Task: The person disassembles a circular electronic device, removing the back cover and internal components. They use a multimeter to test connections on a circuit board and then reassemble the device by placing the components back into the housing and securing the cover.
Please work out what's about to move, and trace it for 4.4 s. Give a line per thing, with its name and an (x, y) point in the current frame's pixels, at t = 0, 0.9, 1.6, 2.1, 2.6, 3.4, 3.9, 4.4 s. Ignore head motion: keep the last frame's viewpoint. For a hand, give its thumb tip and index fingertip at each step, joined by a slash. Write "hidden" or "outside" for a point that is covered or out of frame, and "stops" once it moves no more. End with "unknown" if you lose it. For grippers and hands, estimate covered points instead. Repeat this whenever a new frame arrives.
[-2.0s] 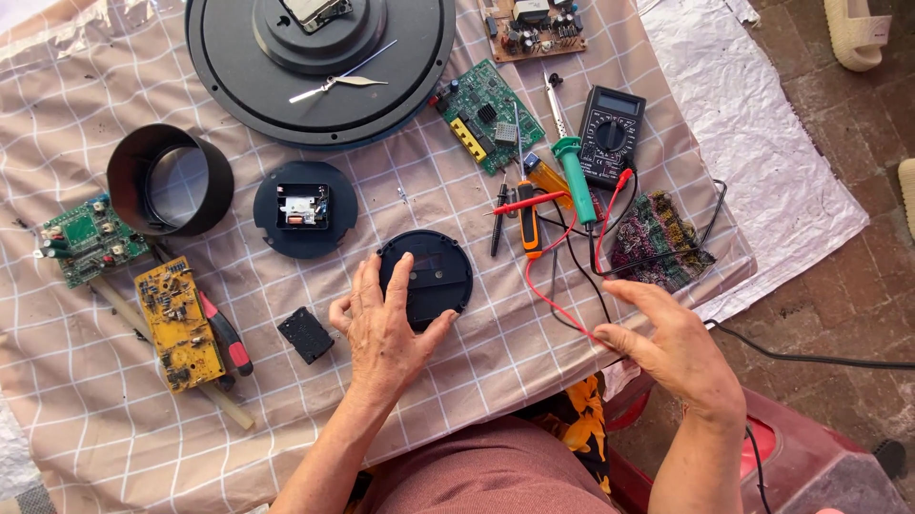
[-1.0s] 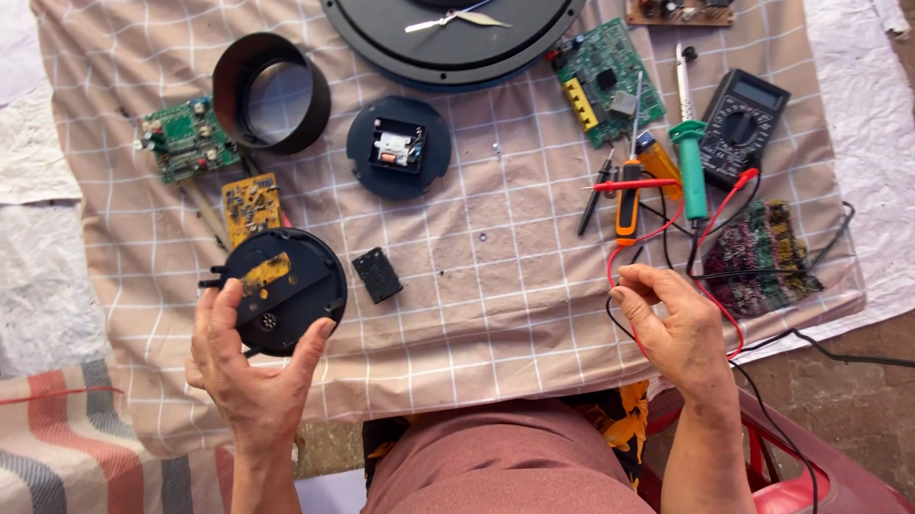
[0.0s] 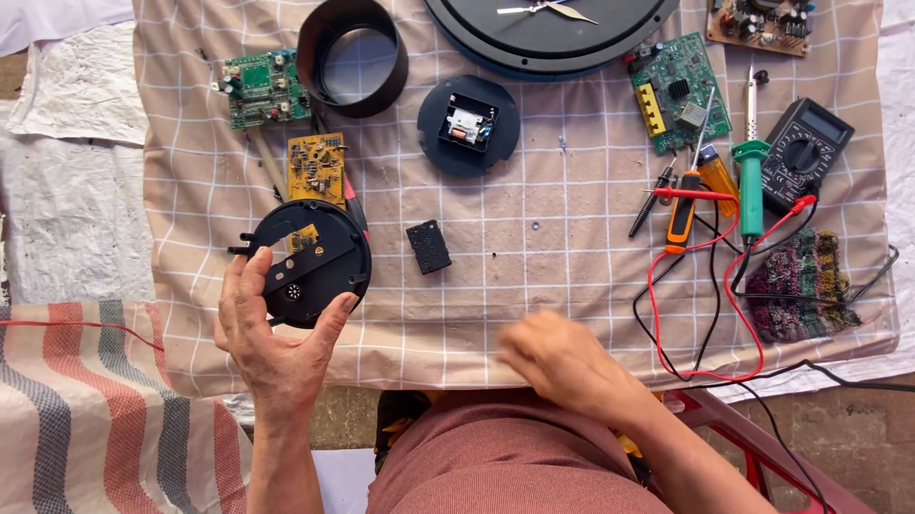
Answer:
round black back cover with barcode: (307, 263) (260, 284) (345, 274) (445, 295) (448, 296) (484, 251) stops
small black rectangular battery cover: (427, 247) (526, 188) (414, 211) stops
clock dial disc with movement: (469, 124) (469, 124) (469, 124) (467, 121) (457, 128) (567, 151) (534, 175) (472, 177)
left hand: (349, 301)/(263, 256) (300, 317)/(210, 283) (381, 317)/(307, 267) (467, 341)/(426, 281) (471, 340)/(431, 280) (517, 282)/(496, 227) (578, 279)/(535, 184) (529, 263)/(482, 188)
right hand: (501, 356)/(511, 349) (516, 219)/(533, 184) (444, 235)/(449, 204) (509, 131)/(523, 106) (499, 132)/(508, 130) (627, 166)/(633, 160) (571, 207)/(576, 205) (486, 265)/(471, 250)

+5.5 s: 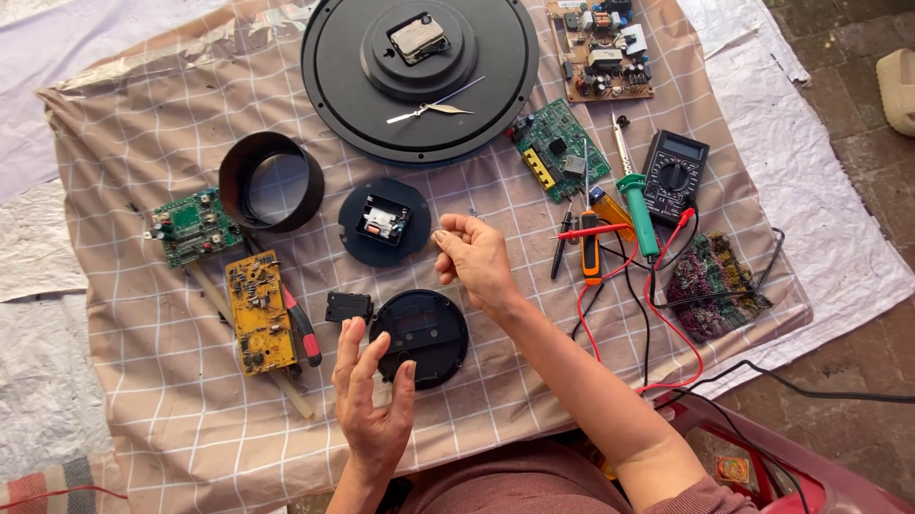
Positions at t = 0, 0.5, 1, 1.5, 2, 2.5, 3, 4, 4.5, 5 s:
orange and black screwdriver: (590, 240) (589, 227) (597, 235) (617, 257) (609, 258) (600, 260) stops
green circuit board with yellow ports: (558, 150) (558, 150) (558, 150) (558, 150) (549, 138) (585, 135) (552, 146) (552, 156) stops
red multimeter probe with lead: (593, 230) (574, 234) (592, 218) (623, 226) (625, 235) (627, 244) (628, 253) stops
left hand: (406, 365)/(384, 340) (439, 385)/(439, 370) (453, 383)/(456, 373) (465, 387)/(469, 377) (464, 391)/(465, 382) (465, 389)/(466, 380) (466, 388)/(467, 379) (467, 391)/(470, 384) (399, 381)/(376, 352) (400, 371)/(395, 357)
right hand: (436, 232)/(439, 224) (575, 239)/(581, 228) (584, 255)/(605, 215) (598, 265)/(621, 236) (527, 182)/(559, 146) (568, 165)/(591, 152) (534, 184)/(558, 159) (479, 207)/(480, 199) (506, 315)/(504, 306) (477, 329)/(472, 311)

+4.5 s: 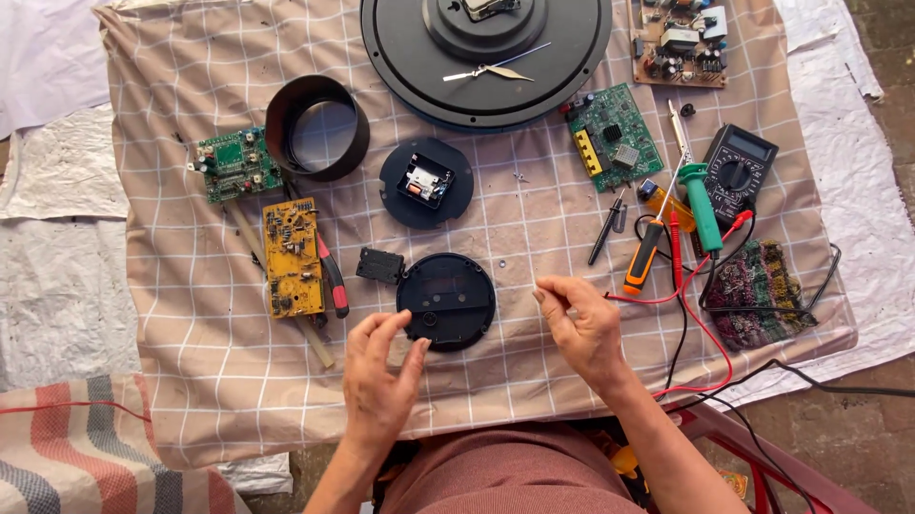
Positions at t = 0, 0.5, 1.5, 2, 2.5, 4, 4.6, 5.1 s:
round black back cover with barcode: (446, 301) (446, 301) (494, 254) (492, 252) (493, 250) (517, 254) (601, 233) (581, 241)
black cylindrical clock housing: (317, 128) (317, 128) (317, 128) (298, 142) (409, 283) (442, 306) (477, 272) (491, 284)
left hand: (424, 344)/(404, 312) (426, 335)/(423, 320) (353, 203)/(334, 181) (311, 194)/(308, 183) (339, 300)/(354, 293) (436, 358)/(437, 333) (488, 327)/(497, 320) (386, 318)/(379, 307)
right hand: (541, 294)/(539, 285) (510, 304)/(507, 284) (543, 277)/(541, 266) (543, 275)/(542, 270) (522, 281)/(530, 252) (531, 297)/(525, 283) (609, 283)/(614, 275) (597, 285)/(598, 278)

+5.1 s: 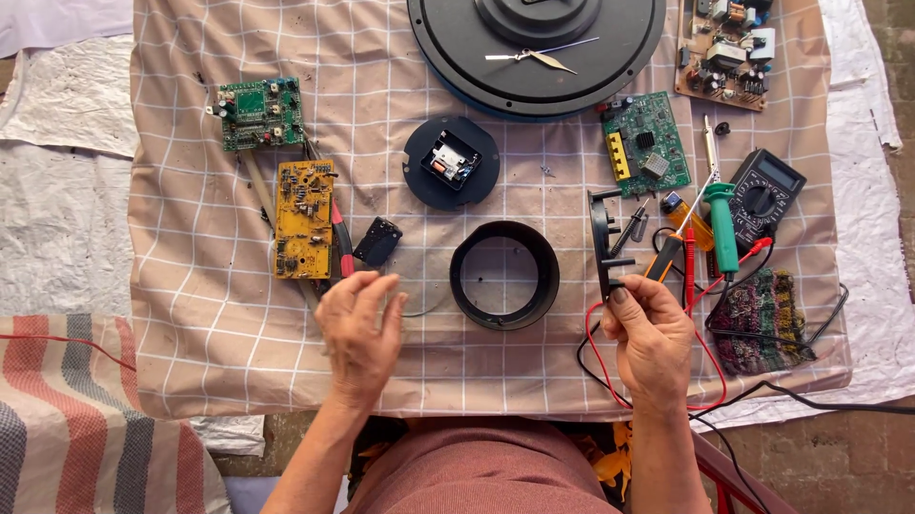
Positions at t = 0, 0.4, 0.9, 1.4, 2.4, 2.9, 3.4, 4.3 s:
round black back cover with barcode: (606, 244) (587, 220) (589, 220) (589, 220) (589, 220) (589, 220) (589, 220) (610, 212)
clear round glass lens: (409, 276) (406, 281) (416, 272) (508, 284) (504, 272) stops
left hand: (399, 293)/(394, 282) (432, 322)/(397, 283) (388, 290)/(372, 269) (457, 306)/(452, 285) (505, 338)/(452, 248) stops
right hand: (615, 290)/(618, 284) (592, 254)/(595, 251) (609, 280)/(613, 275) (564, 316)/(569, 280) (546, 264)/(547, 250) (523, 273)/(528, 257) (603, 280)/(607, 266) (646, 248)/(643, 243)

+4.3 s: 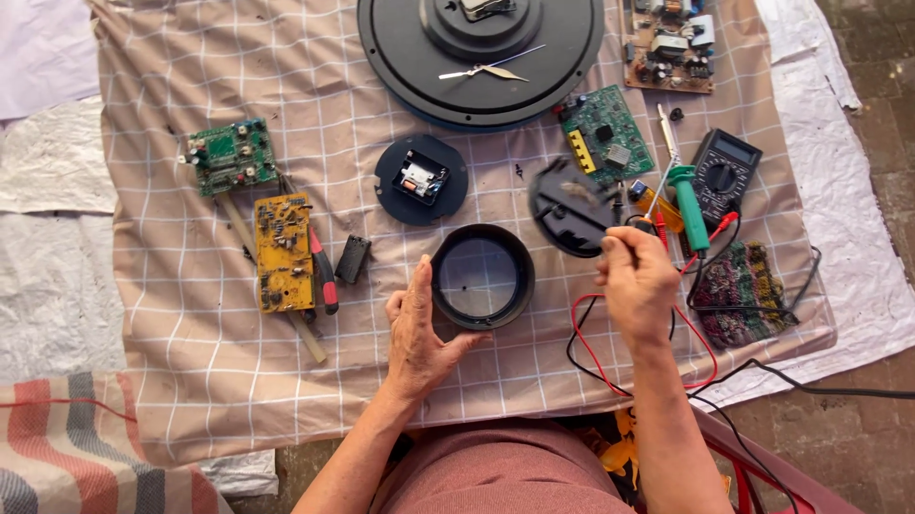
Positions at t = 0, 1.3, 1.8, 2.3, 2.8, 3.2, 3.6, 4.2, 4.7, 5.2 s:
round black back cover with barcode: (572, 208) (499, 293) (494, 282) (510, 296) (555, 266) (491, 280) (491, 278) (499, 282) (492, 276) (501, 280)
black cylindrical clock housing: (482, 276) (461, 275) (461, 275) (461, 275) (461, 275) (484, 283) (483, 280) stops
left hand: (489, 337)/(424, 265) (470, 353)/(435, 293) (467, 324)/(475, 308) (516, 344)/(534, 329) (473, 366)/(453, 333) (487, 345)/(425, 274) (484, 339)/(431, 267) stops
right hand: (610, 238)/(607, 234) (541, 333)/(537, 320) (594, 331)/(607, 311) (533, 320)/(543, 287) (598, 269)/(605, 246) (530, 258)/(522, 245) (529, 251)/(516, 243) (538, 250)/(529, 245) (534, 246)/(524, 239) (548, 251)/(538, 243)

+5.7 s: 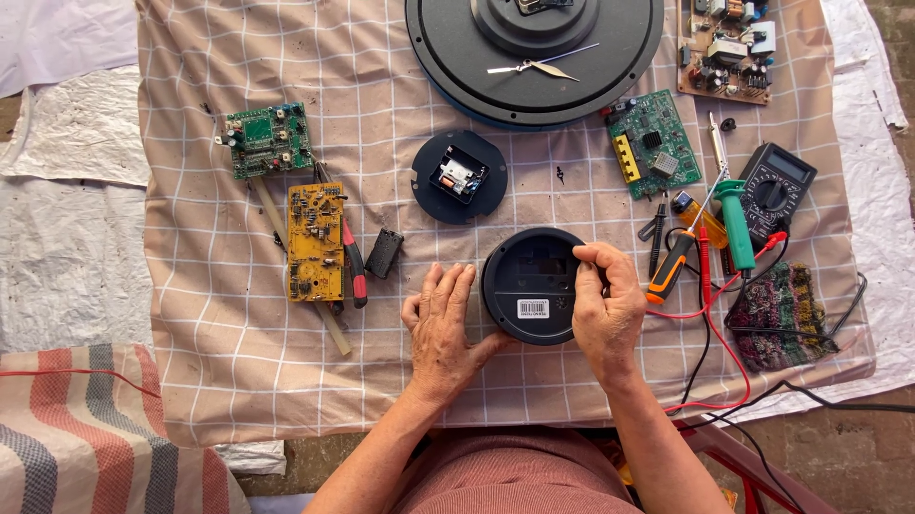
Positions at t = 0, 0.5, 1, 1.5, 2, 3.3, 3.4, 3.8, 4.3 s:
right hand: (588, 259)/(579, 252) (591, 263)/(580, 254) (588, 260)/(576, 253) (589, 260)/(579, 251) (585, 260)/(586, 237) (588, 289)/(596, 272) (590, 288)/(599, 270) (577, 291)/(593, 271) (587, 294)/(603, 267)

